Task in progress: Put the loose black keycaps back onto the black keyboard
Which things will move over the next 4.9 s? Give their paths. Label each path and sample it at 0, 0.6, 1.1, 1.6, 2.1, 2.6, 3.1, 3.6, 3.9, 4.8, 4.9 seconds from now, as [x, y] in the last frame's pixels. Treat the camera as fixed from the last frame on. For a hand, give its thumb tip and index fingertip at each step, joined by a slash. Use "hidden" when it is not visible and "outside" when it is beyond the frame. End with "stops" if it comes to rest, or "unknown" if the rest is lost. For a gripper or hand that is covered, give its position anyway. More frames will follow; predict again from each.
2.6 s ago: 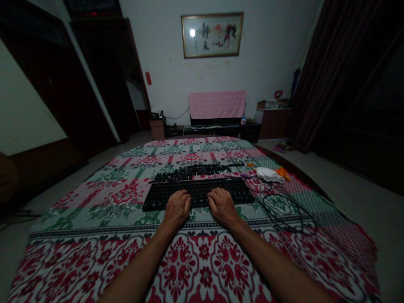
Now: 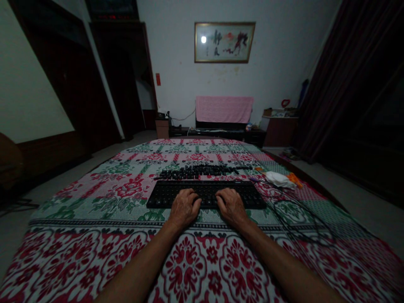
small black keycap: hidden hidden hidden hidden hidden [198, 174] [202, 192] stops
left hand: [198, 201]/[198, 197] [197, 205]/[199, 195] [198, 205]/[199, 195] [181, 184]/[182, 180] [181, 185]/[182, 180] [181, 185]/[183, 180] [181, 185]/[183, 181] [199, 189]/[199, 193] [199, 188]/[200, 192] [201, 192]/[203, 192] [201, 194]/[203, 189]
right hand: [219, 198]/[216, 197] [222, 205]/[216, 195] [214, 182]/[210, 180] [203, 180]/[199, 178] [200, 176]/[197, 175] [198, 176]/[198, 176] [206, 193]/[203, 192] [207, 192]/[204, 193] [206, 191]/[201, 190] [206, 191]/[206, 195] [207, 190]/[205, 193]

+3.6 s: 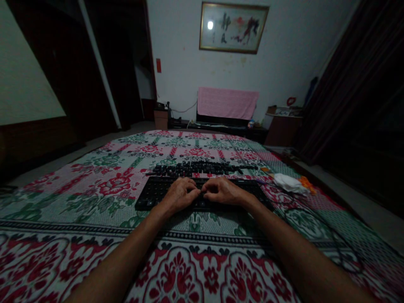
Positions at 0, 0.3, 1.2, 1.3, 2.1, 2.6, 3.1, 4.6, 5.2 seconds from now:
left hand: [198, 191]/[198, 195] [199, 190]/[199, 194] [200, 195]/[202, 194] [201, 197]/[203, 191] [201, 198]/[203, 197] [202, 201]/[203, 200] [201, 197]/[202, 196] stops

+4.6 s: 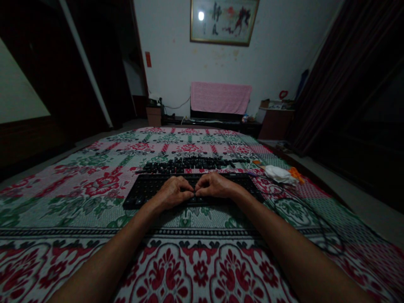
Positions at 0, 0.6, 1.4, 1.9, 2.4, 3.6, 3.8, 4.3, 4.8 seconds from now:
left hand: [192, 194]/[195, 193] [190, 192]/[191, 196] [191, 193]/[192, 193] [191, 192]/[193, 193] [191, 193]/[192, 192] [191, 194]/[192, 194] [189, 192]/[192, 193] [174, 181]/[176, 179] [173, 180]/[176, 175]
right hand: [199, 194]/[197, 193] [199, 193]/[196, 194] [199, 194]/[196, 193] [200, 194]/[196, 194] [200, 194]/[198, 196] [198, 194]/[196, 194] [199, 190]/[196, 192] [197, 189]/[196, 191] [186, 170]/[183, 169]

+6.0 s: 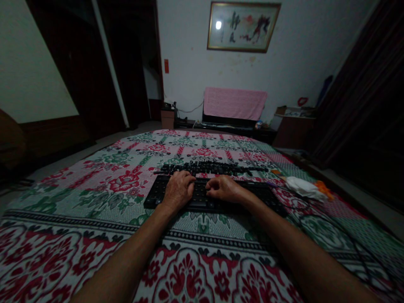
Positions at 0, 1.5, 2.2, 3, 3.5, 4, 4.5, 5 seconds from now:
small black keycap: [207, 191] [207, 197] [207, 198] [210, 204] stops
left hand: [192, 183]/[196, 180] [205, 197]/[206, 199] [205, 197]/[205, 196] [204, 197]/[204, 198] [194, 175]/[195, 174] [196, 176]/[194, 174] [195, 176]/[193, 174] [192, 173]/[190, 175]
right hand: [209, 194]/[208, 193] [213, 200]/[208, 199] [211, 198]/[211, 200] [210, 192]/[210, 196] [211, 184]/[210, 186] stops

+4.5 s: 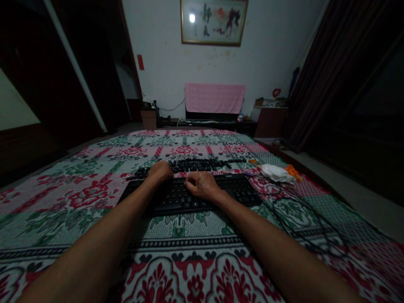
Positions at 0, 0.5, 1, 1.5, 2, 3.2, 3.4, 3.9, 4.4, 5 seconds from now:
wide black keycap: [170, 174] [168, 174] [179, 179] [179, 182] [176, 187] [175, 201] stops
left hand: [173, 176]/[171, 174] [168, 173]/[166, 176] [177, 180]/[177, 180] [177, 182]/[182, 182] [174, 189]/[177, 190] [171, 202]/[175, 198] [170, 201]/[176, 198] [172, 201]/[176, 200] [171, 200]/[175, 200] [174, 198]/[174, 200]
right hand: [188, 183]/[188, 184] [187, 183]/[188, 183] [186, 183]/[181, 177] [184, 184]/[181, 183] [180, 188]/[176, 186] [180, 199]/[182, 200] [181, 200]/[181, 201] [182, 201]/[180, 200] [179, 198]/[180, 199] [178, 199]/[181, 199]

